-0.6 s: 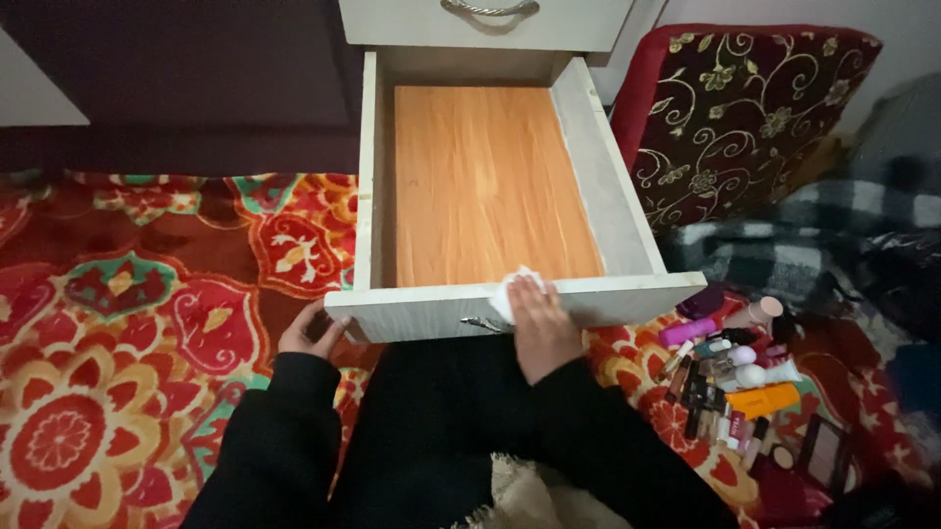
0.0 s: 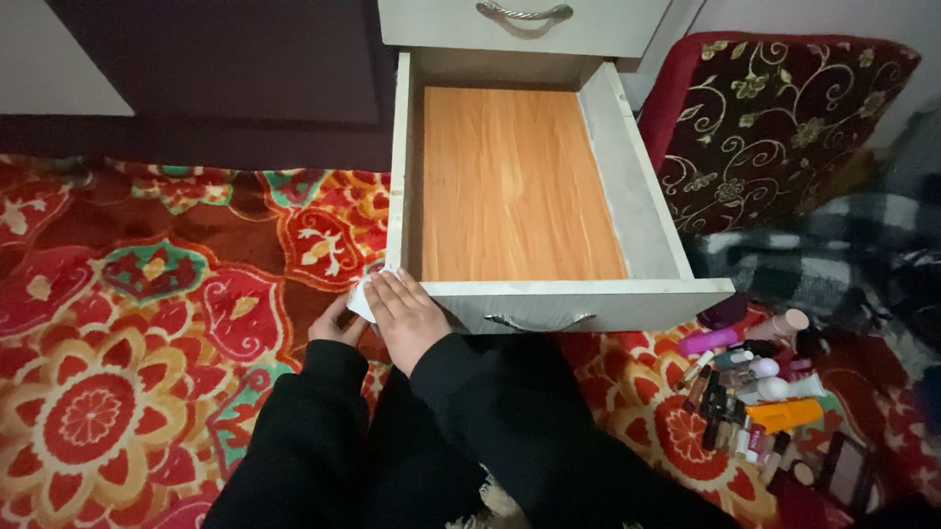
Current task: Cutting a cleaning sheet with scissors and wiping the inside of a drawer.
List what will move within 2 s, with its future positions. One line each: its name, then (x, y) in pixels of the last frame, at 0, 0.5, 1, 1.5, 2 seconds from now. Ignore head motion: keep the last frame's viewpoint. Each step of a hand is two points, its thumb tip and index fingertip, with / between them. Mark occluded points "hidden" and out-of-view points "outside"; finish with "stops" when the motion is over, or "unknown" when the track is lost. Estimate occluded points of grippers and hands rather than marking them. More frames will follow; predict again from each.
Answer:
white cleaning sheet: (365, 294) (542, 289) (725, 308) (708, 273) (694, 231)
white drawer with wooden bottom: (529, 206) (529, 206) (521, 193) (517, 174) (514, 146)
left hand: (372, 308)/(356, 286) (372, 311)/(353, 290) (354, 317)/(338, 295) (360, 298)/(346, 263) (370, 255)/(356, 222)
right hand: (378, 309)/(362, 284) (554, 309)/(541, 280) (729, 319)/(706, 332) (708, 279)/(705, 279) (693, 235)/(694, 237)

